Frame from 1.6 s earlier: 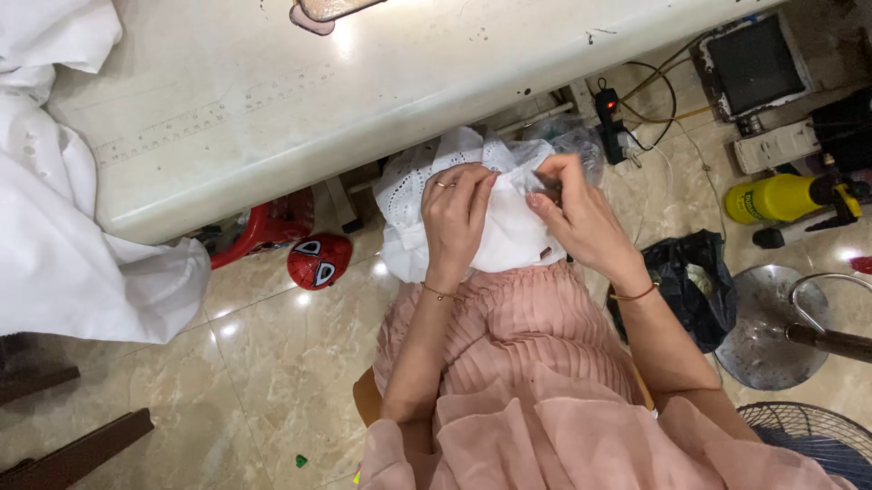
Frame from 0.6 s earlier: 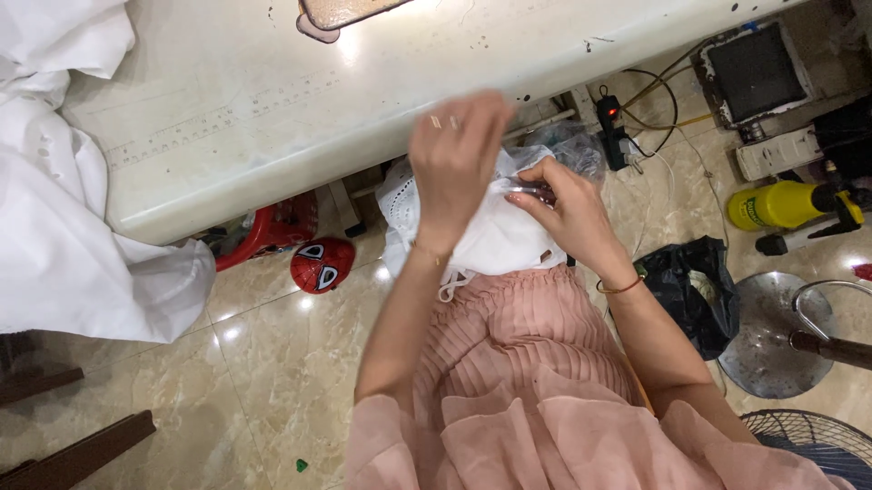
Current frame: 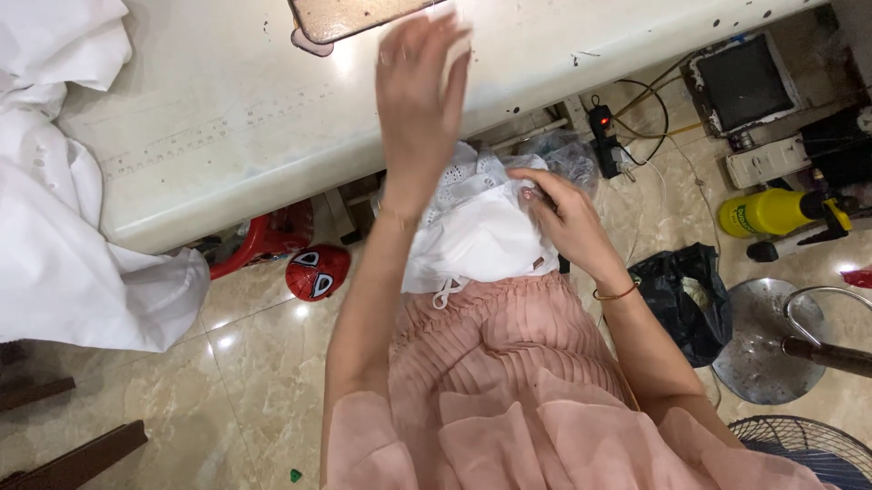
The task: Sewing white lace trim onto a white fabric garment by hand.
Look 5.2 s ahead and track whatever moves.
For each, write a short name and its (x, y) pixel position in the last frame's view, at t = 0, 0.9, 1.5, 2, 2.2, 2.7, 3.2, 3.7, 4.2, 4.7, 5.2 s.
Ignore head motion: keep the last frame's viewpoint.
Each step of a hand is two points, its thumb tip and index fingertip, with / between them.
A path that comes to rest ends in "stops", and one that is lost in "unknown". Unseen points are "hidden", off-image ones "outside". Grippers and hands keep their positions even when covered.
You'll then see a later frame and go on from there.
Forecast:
small metal thread snips: (544, 197) (541, 208) (539, 211) (534, 218) (535, 208) (535, 195) (548, 203) (546, 230) (538, 236) (514, 241) (512, 241)
left hand: (466, 54)/(461, 29) (474, 224)/(467, 222) (487, 230)/(487, 227) (505, 231)/(501, 222) (509, 233)/(506, 227) (479, 227)/(479, 225) (469, 231)/(453, 198) (465, 224)/(463, 229) (483, 229)/(478, 238) (479, 226)/(475, 245) (477, 231)/(474, 245)
right hand: (528, 199)/(516, 170) (516, 211)/(513, 195) (514, 223)/(511, 209) (526, 229)/(514, 209) (522, 217)/(516, 196) (511, 198)/(502, 190) (518, 210)/(520, 198) (528, 224)/(527, 209) (510, 229)/(509, 214) (508, 248)/(493, 217) (507, 247)/(492, 218)

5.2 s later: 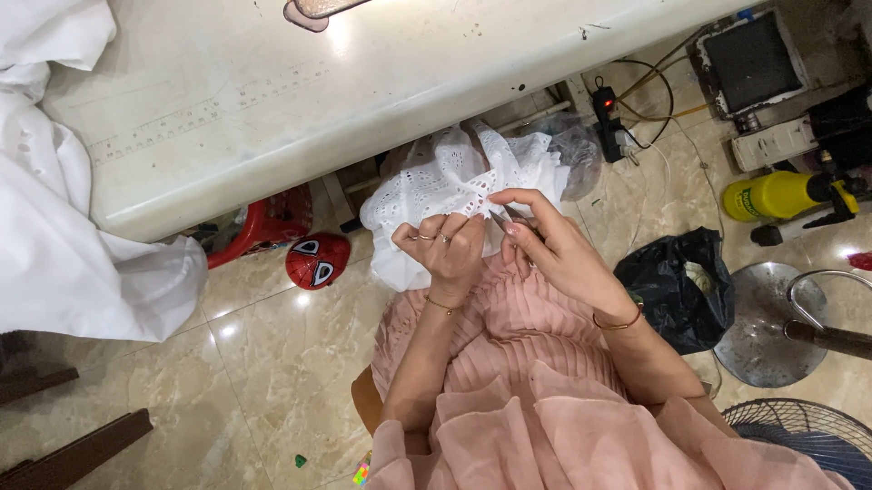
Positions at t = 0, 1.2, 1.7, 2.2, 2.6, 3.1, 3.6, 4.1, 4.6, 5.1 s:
white garment with eyelet lace trim: (469, 200) (472, 204) (477, 205) (480, 211) (484, 211) (485, 203) (492, 205) (483, 213) (481, 212) (490, 220)
small metal thread snips: (514, 222) (532, 175) (527, 177) (524, 172) (549, 169) (571, 165) (586, 162) (603, 136) (556, 205) (575, 173)
left hand: (477, 212)/(474, 227) (499, 199)/(476, 173) (492, 203)/(485, 191) (432, 195)/(429, 183) (439, 193)/(424, 182) (440, 191)/(436, 193) (438, 184)/(425, 181) (451, 182)/(454, 185) (455, 166)/(453, 172) (486, 200)/(499, 189)
right hand: (508, 228)/(493, 199) (506, 177)/(514, 171) (509, 181)/(503, 175) (508, 182)/(501, 150) (527, 180)/(534, 160) (553, 173)/(556, 158) (559, 161)/(577, 177) (579, 134)/(579, 128) (517, 200)/(522, 193) (544, 174)/(540, 186)

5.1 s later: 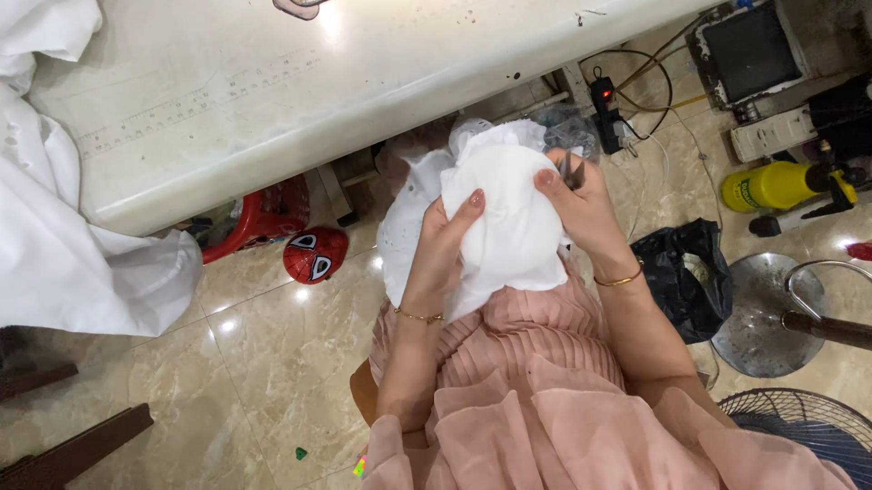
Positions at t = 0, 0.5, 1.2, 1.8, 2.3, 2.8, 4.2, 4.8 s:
small metal thread snips: (570, 170) (561, 166) (550, 169) (588, 227) (526, 224) (521, 221) (516, 211) (524, 211)
left hand: (480, 198)/(494, 187) (509, 223)/(507, 199) (502, 218)/(498, 195) (499, 216)/(497, 190) (497, 210)/(498, 194) (495, 212)/(497, 198) (487, 202)/(492, 190) (489, 202)/(495, 190)
right hand: (538, 171)/(534, 184) (534, 162)/(527, 180) (528, 163)/(518, 177) (595, 208)/(581, 166) (526, 234)/(506, 196) (517, 229)/(505, 195) (512, 223)/(507, 183) (523, 221)/(508, 189)

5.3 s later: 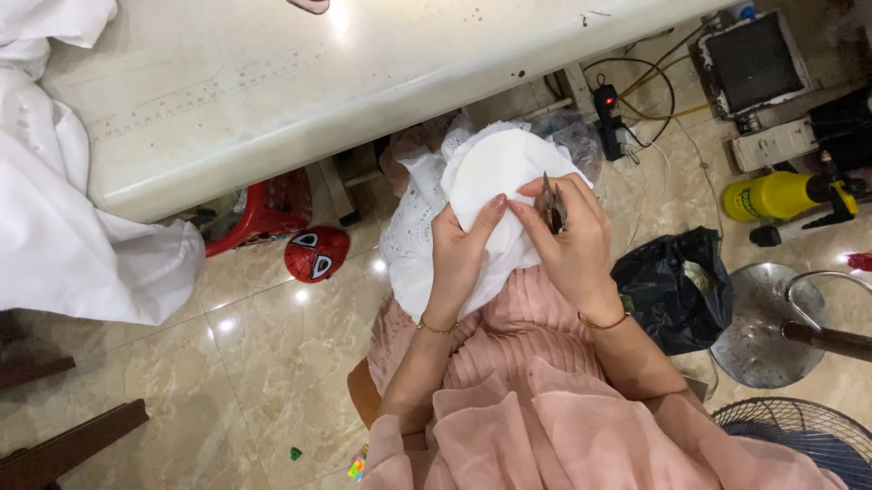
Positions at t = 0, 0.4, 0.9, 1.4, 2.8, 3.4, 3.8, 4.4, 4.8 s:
small metal thread snips: (550, 203) (549, 198) (551, 196) (551, 193) (546, 203) (552, 195) (543, 206) (548, 206) (570, 184)
left hand: (498, 202)/(505, 192) (510, 211)/(511, 195) (516, 212)/(503, 202) (518, 210)/(500, 207) (506, 205)/(504, 193) (505, 205)/(506, 194) (508, 212)/(509, 199) (507, 209)/(487, 209) (511, 217)/(506, 198)
right hand: (515, 203)/(529, 191) (523, 197)/(534, 196) (527, 190)/(540, 189) (530, 181)/(543, 178) (530, 216)/(552, 196) (539, 195)/(547, 184) (536, 198)/(529, 183) (528, 206)/(530, 193) (550, 175)/(539, 149)

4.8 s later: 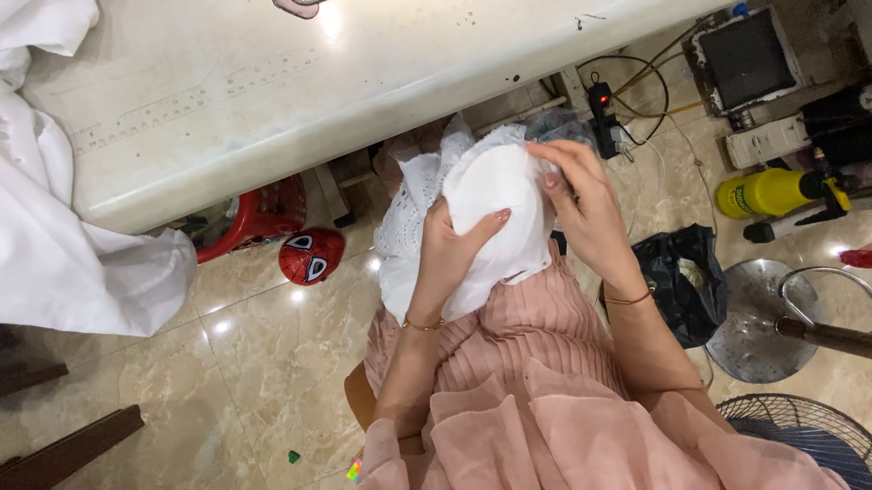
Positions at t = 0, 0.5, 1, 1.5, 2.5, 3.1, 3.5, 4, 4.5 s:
small metal thread snips: (564, 185) (573, 197) (549, 196) (550, 185) (510, 224) (499, 230) (518, 221) (532, 203) (518, 206)
left hand: (506, 219)/(501, 200) (469, 204)/(468, 185) (469, 218)/(466, 208) (472, 209)/(470, 207) (473, 204)/(473, 205) (469, 200)/(469, 203) (471, 202)/(473, 202) (471, 197)/(460, 188) (482, 203)/(476, 202)
right hand: (545, 176)/(534, 150) (538, 200)/(548, 197) (524, 197)/(506, 167) (516, 192)/(526, 182) (493, 211)/(495, 194) (490, 209)/(479, 194) (493, 212)/(493, 197) (500, 196)/(498, 192) (501, 202)/(499, 186)

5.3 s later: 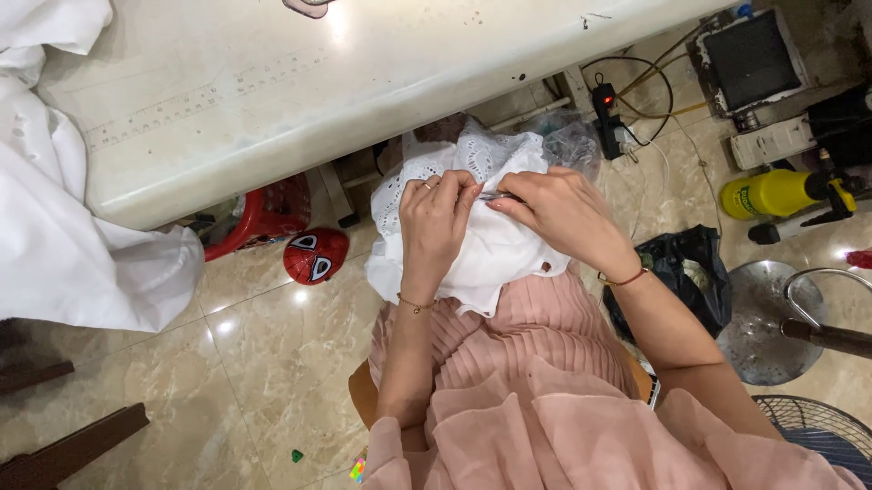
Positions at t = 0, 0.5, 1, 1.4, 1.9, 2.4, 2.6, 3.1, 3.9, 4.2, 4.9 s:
white garment with eyelet lace trim: (474, 218) (475, 221) (472, 219) (476, 225) (483, 214) (473, 198) (473, 196) (467, 187) stops
small metal thread snips: (496, 196) (499, 194) (526, 191) (520, 189) (541, 189) (536, 212) (531, 222) (541, 181) (509, 188) (513, 189) (539, 171)
right hand: (494, 206)/(509, 195) (495, 202)/(508, 194) (508, 198)/(501, 167) (504, 200)/(495, 177) (530, 195)/(522, 173) (520, 197)/(522, 188) (521, 203)/(518, 194) (532, 173)/(539, 160) (503, 186)/(493, 163) (496, 178)/(498, 165) (511, 170)/(504, 158)

